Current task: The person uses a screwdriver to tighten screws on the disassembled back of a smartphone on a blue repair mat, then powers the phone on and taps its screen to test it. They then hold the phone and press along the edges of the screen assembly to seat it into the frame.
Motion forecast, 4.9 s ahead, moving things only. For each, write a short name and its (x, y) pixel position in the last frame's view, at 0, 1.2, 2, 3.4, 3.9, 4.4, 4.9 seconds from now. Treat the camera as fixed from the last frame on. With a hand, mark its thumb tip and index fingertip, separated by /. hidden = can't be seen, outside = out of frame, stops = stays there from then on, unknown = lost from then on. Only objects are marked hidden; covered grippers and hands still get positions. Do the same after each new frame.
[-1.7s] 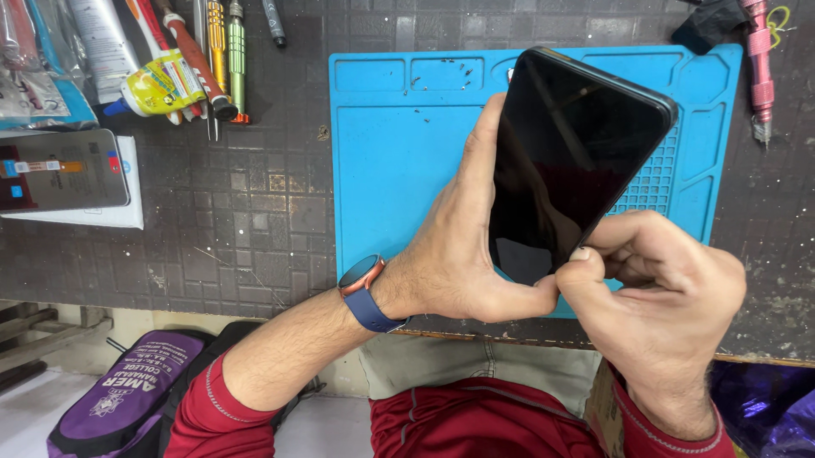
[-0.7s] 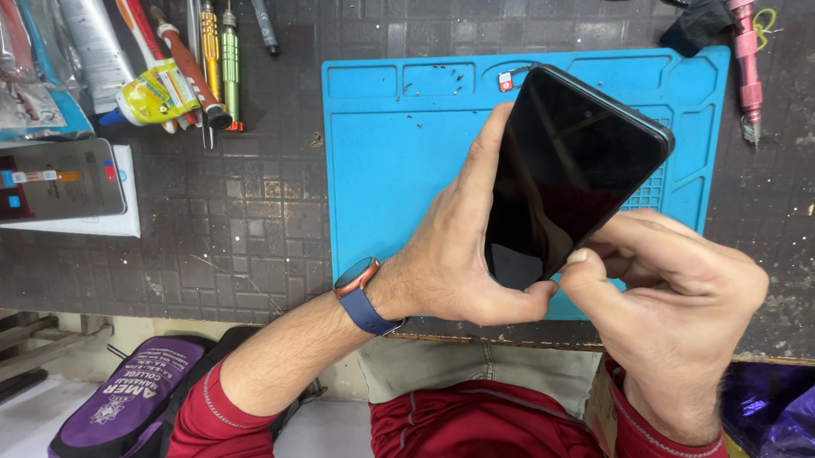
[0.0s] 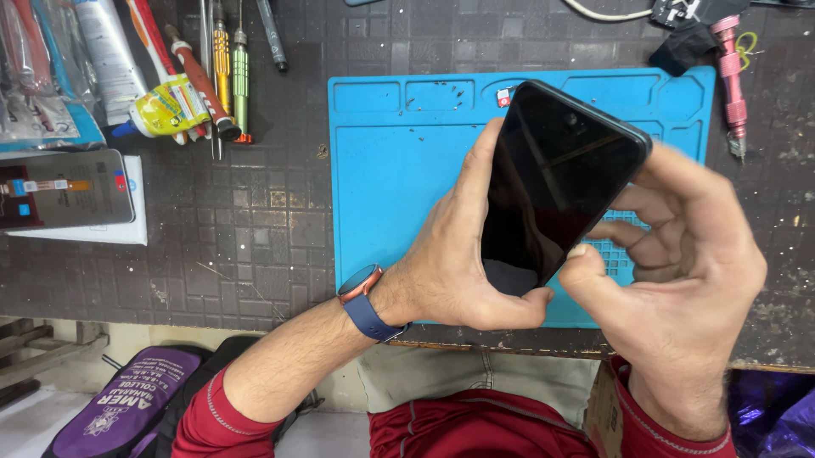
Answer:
black smartphone with teal frame: (555, 183) (572, 200) (482, 157) (489, 159) (446, 146) (441, 146) (443, 154)
left hand: (542, 294)/(489, 119) (544, 307)/(514, 138) (521, 248)/(450, 105) (538, 265)/(438, 99) (477, 214)/(464, 87) (460, 199)/(468, 98) (468, 213)/(468, 84)
right hand: (576, 244)/(631, 154) (665, 188)/(683, 171) (539, 289)/(546, 237) (546, 268)/(551, 239) (522, 261)/(527, 225) (513, 246)/(508, 209) (525, 240)/(515, 210)

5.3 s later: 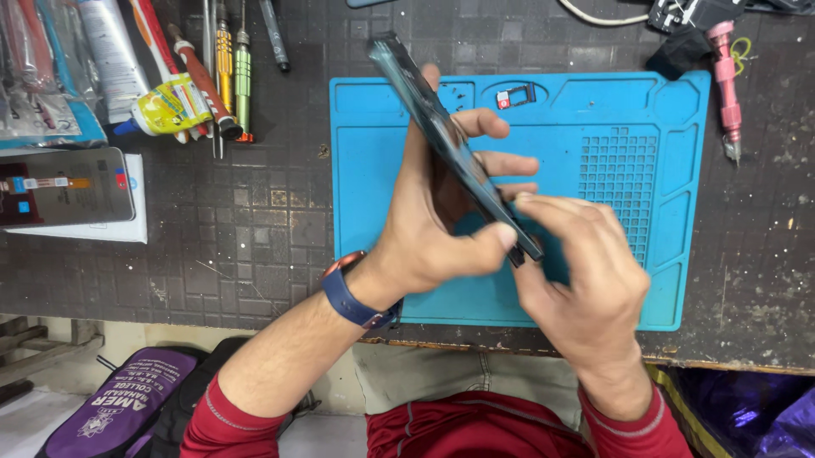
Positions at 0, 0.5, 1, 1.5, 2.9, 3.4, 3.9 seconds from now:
black smartphone with teal frame: (453, 148) (507, 136) (529, 148) (544, 159) (574, 201) (567, 241) (565, 245)
left hand: (505, 238)/(433, 75) (523, 239)/(424, 53) (518, 256)/(459, 82) (516, 254)/(480, 92) (481, 253)/(545, 126) (480, 215)/(603, 184) (501, 204)/(595, 196)
right hand: (540, 244)/(537, 203) (552, 218)/(574, 153) (563, 206)/(656, 71) (610, 186)/(654, 103) (666, 232)/(677, 194) (643, 278)/(624, 208) (650, 260)/(642, 226)

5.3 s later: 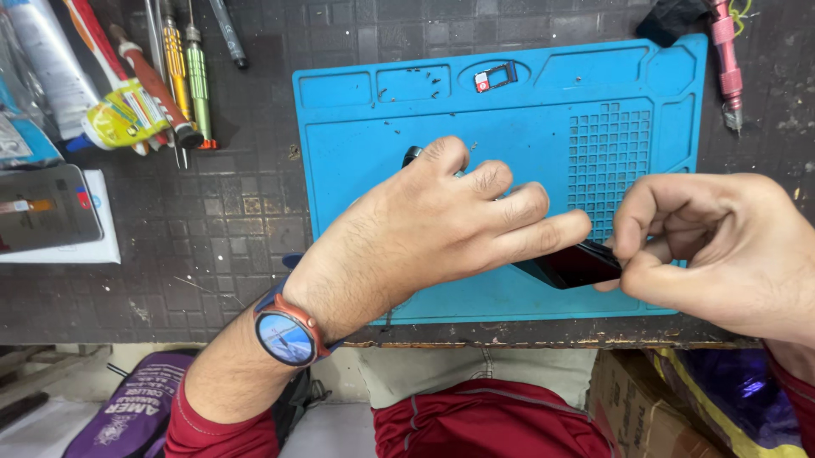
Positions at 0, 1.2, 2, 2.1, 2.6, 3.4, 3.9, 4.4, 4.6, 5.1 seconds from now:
black smartphone with teal frame: (548, 258) (452, 170) (445, 150) (446, 150) (458, 155) (481, 163) (491, 160) (502, 167) (509, 166) (526, 184)
left hand: (503, 228)/(577, 212) (443, 108)/(383, 36) (479, 100)/(396, 32) (482, 104)/(398, 30) (513, 148)/(418, 43) (551, 183)/(459, 71) (563, 196)/(476, 93) (566, 207)/(491, 102) (561, 212)/(502, 105) (555, 218)/(530, 136)
right hand: (628, 269)/(629, 254) (489, 247)/(524, 237) (507, 264)/(506, 226) (507, 266)/(507, 225) (518, 274)/(522, 237) (523, 275)/(536, 219) (526, 254)/(546, 224) (535, 249)/(567, 233) (536, 247)/(559, 215) (563, 229)/(585, 199)

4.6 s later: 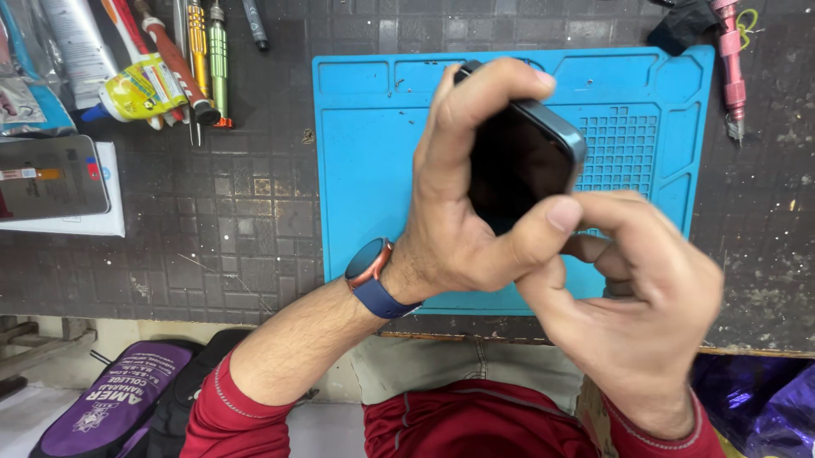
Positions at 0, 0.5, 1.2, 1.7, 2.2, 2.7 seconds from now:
black smartphone with teal frame: (520, 160) (536, 179) (543, 209) (549, 243) (568, 271) (600, 312)
left hand: (569, 207)/(519, 98) (562, 212)/(544, 130) (568, 268)/(512, 108) (572, 314)/(540, 149) (584, 323)/(567, 194) (609, 309)/(578, 267)
right hand: (540, 242)/(566, 212) (568, 226)/(592, 197) (613, 259)/(631, 208) (622, 295)/(635, 246) (620, 315)/(627, 219) (629, 300)/(633, 274)

